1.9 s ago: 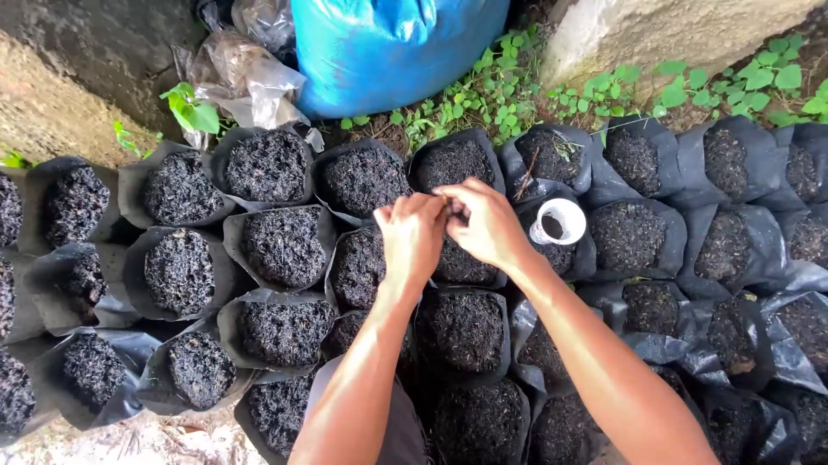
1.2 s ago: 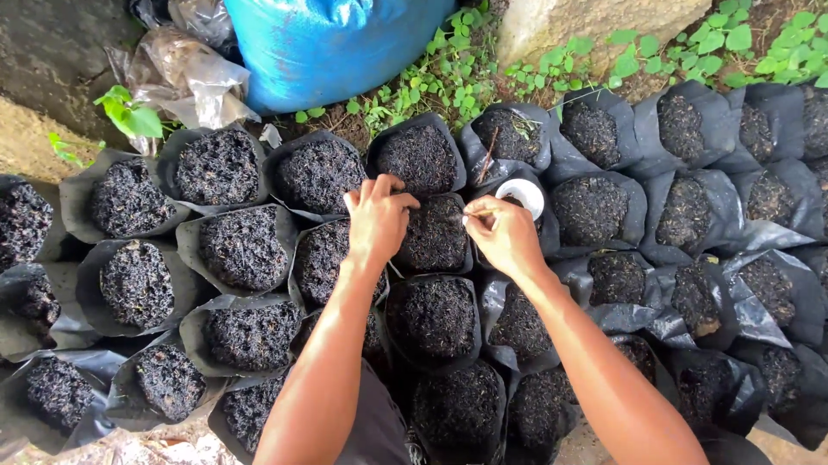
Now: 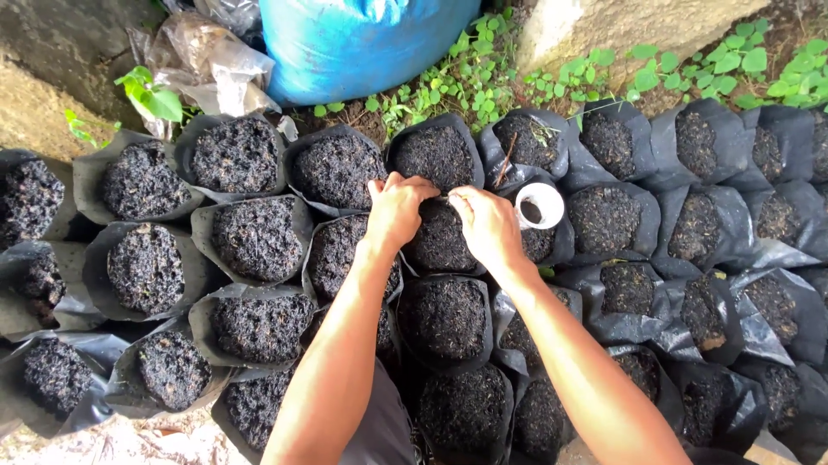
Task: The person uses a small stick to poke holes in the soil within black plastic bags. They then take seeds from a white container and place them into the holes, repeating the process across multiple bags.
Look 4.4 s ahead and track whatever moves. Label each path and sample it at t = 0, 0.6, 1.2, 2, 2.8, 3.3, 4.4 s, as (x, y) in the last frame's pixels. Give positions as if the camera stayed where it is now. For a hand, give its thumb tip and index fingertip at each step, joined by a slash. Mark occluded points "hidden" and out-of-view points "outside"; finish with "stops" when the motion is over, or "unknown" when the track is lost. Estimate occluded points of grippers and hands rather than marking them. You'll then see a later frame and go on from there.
small wooden stick: (446, 199) hidden hidden (446, 245) (457, 259) (471, 267) (480, 249)
left hand: (405, 209)/(435, 197) (399, 218)/(406, 205) (389, 211)/(413, 201) (405, 280)/(416, 276) (412, 278)/(418, 283) (433, 282)/(438, 288) (461, 284)/(470, 281)
right hand: (455, 196)/(448, 194) (439, 203)/(435, 204) (427, 209)/(422, 210) (456, 251)/(453, 247) (475, 268)/(469, 263) (484, 273)/(480, 269) (491, 263)/(486, 262)

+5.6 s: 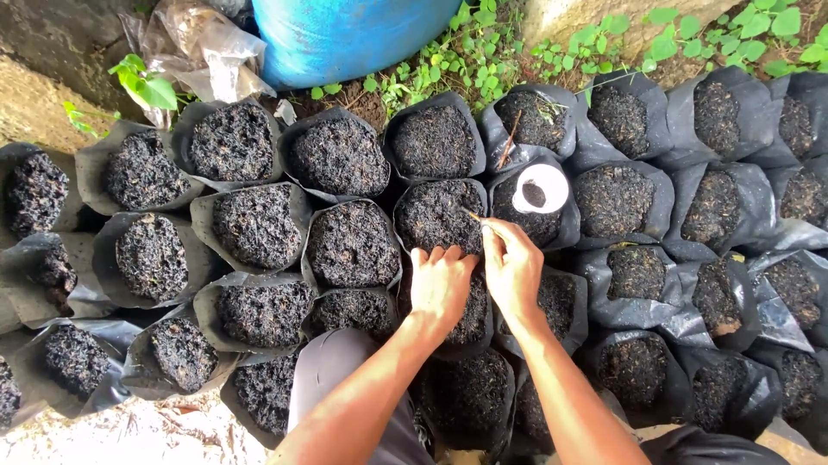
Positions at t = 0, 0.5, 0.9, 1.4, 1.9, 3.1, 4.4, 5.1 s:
small wooden stick: (474, 216) (477, 230) (471, 240) (476, 219) (459, 228) (446, 206) (449, 260) (455, 259)
left hand: (458, 270)/(474, 264) (446, 280)/(458, 279) (447, 282)/(458, 282) (422, 275)/(439, 272) (412, 267)/(427, 266) (392, 221)/(408, 198) (395, 250)/(398, 197) (398, 257)/(399, 197)
right hand: (489, 230)/(483, 224) (491, 245)/(485, 239) (482, 254)/(477, 249) (491, 238)/(486, 230) (471, 239)/(465, 234) (459, 222)/(453, 214) (461, 266)/(455, 261) (465, 270)/(462, 261)

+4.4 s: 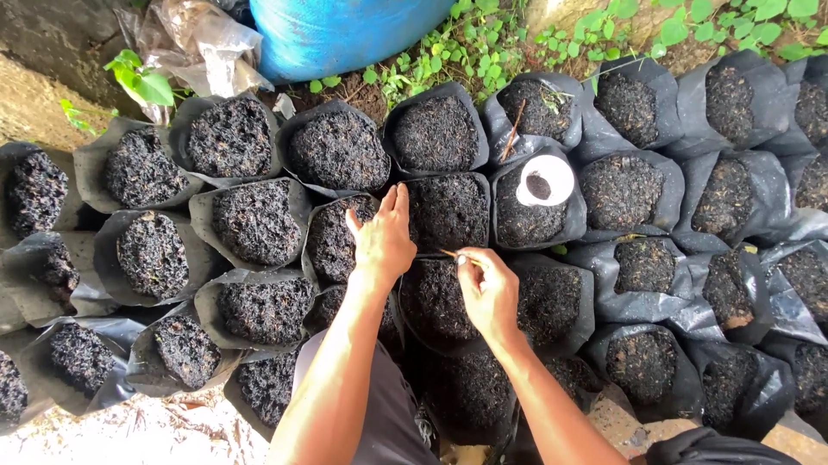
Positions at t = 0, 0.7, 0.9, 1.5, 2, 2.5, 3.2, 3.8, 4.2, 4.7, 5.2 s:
small wooden stick: (452, 254) (458, 254) (480, 249) (494, 217) (464, 205) (461, 230) (448, 248) (461, 257) (503, 253) (501, 213) (454, 196)
left hand: (397, 245)/(399, 191) (400, 252)/(400, 191) (401, 252)/(400, 191) (392, 237)/(404, 187) (394, 236)/(403, 187) (392, 231)/(402, 186) (388, 231)/(402, 189) (388, 231)/(401, 188) stops
right hand: (464, 261)/(458, 256) (468, 265)/(465, 256) (492, 260)/(487, 254) (507, 226)/(502, 220) (477, 219)/(472, 211) (473, 242)/(466, 237) (460, 262)/(453, 255) (474, 266)/(467, 263) (519, 265)/(512, 261) (512, 227)/(504, 217) (467, 219)/(458, 208)

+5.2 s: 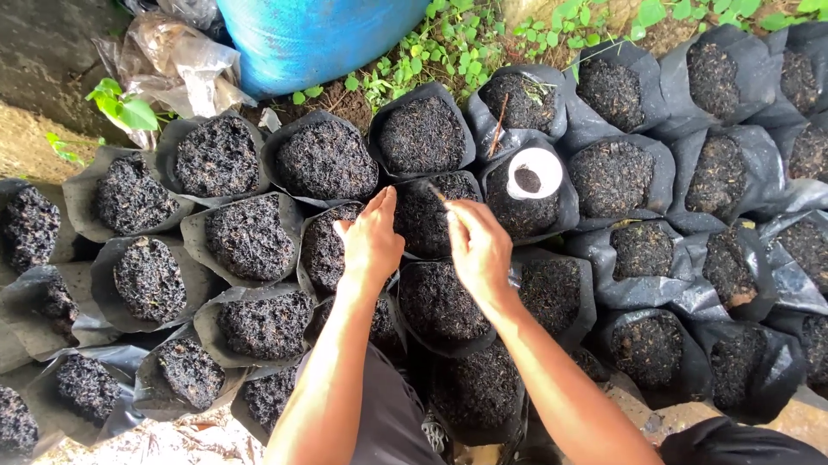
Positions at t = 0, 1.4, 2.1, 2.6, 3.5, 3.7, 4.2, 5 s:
small wooden stick: (440, 196) (464, 240) (544, 213) stops
white plastic seed container: (533, 174) (533, 174) (533, 174) (533, 174) (538, 219) (517, 270) (439, 279) (367, 255)
left hand: (385, 238)/(390, 189) (400, 235)/(397, 193) (511, 245)/(519, 246) (525, 234)/(524, 236) (517, 237)/(514, 203) (512, 286)/(510, 255) (444, 294)/(423, 260) (373, 260)/(341, 242)
right hand: (455, 217)/(445, 208) (481, 251)/(478, 249) (550, 213)/(554, 210) (571, 198)/(572, 206) (531, 246)/(558, 185) (511, 301)/(539, 237) (488, 284)/(509, 294) (355, 266)/(349, 257)

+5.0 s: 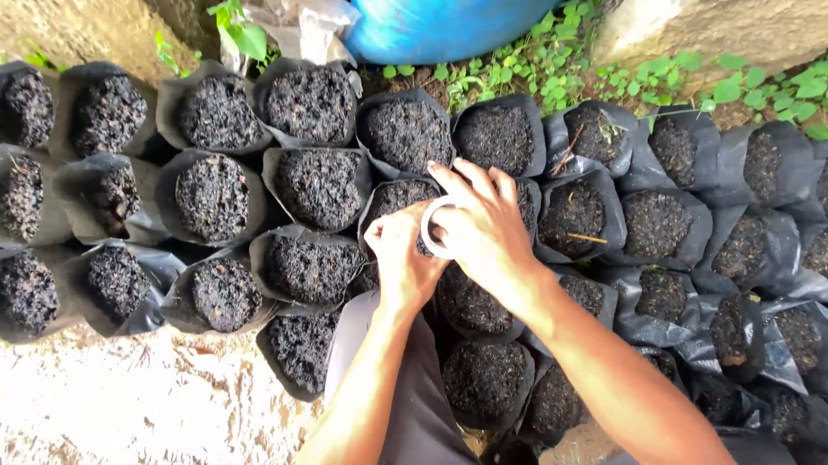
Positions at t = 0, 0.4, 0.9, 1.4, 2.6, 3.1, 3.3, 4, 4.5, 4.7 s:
white plastic seed container: (444, 227) (443, 228) (451, 224) (463, 184) (445, 165) (456, 167) (459, 166) (471, 172) stops
left hand: (454, 232)/(435, 208) (448, 231)/(434, 210) (459, 234)/(447, 208) (481, 194)/(456, 163) (463, 180)/(435, 148) (473, 177)/(450, 150) (472, 180)/(450, 151) (486, 192)/(465, 155) stops
right hand: (441, 232)/(438, 223) (441, 229)/(442, 226) (447, 227)/(449, 224) (571, 174)/(566, 174) (503, 217)/(499, 218) (545, 225)/(544, 226) (549, 210)/(536, 209) (520, 232)/(527, 234) (501, 235)/(503, 237) (499, 231)/(493, 218)

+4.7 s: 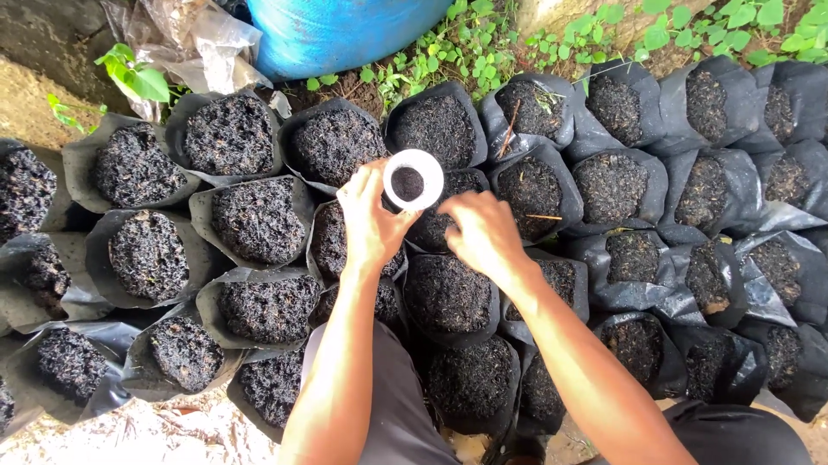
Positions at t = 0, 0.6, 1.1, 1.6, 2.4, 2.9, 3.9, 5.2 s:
white plastic seed container: (413, 180) (445, 201) (447, 196) (404, 178) (363, 168) (372, 169) (382, 172) (400, 176)
left hand: (427, 200)/(396, 166) (447, 216)/(438, 184) (449, 217)/(437, 179) (422, 197)/(387, 159) (388, 175)/(336, 154) (395, 176)/(345, 154) (407, 179)/(358, 153) (418, 189)/(378, 155)
right hand: (451, 230)/(443, 218) (439, 202)/(443, 198) (461, 179)/(458, 180) (482, 186)/(473, 186) (448, 215)/(435, 216) (480, 195)/(476, 197) (439, 232)/(436, 231) (454, 218)/(457, 223)

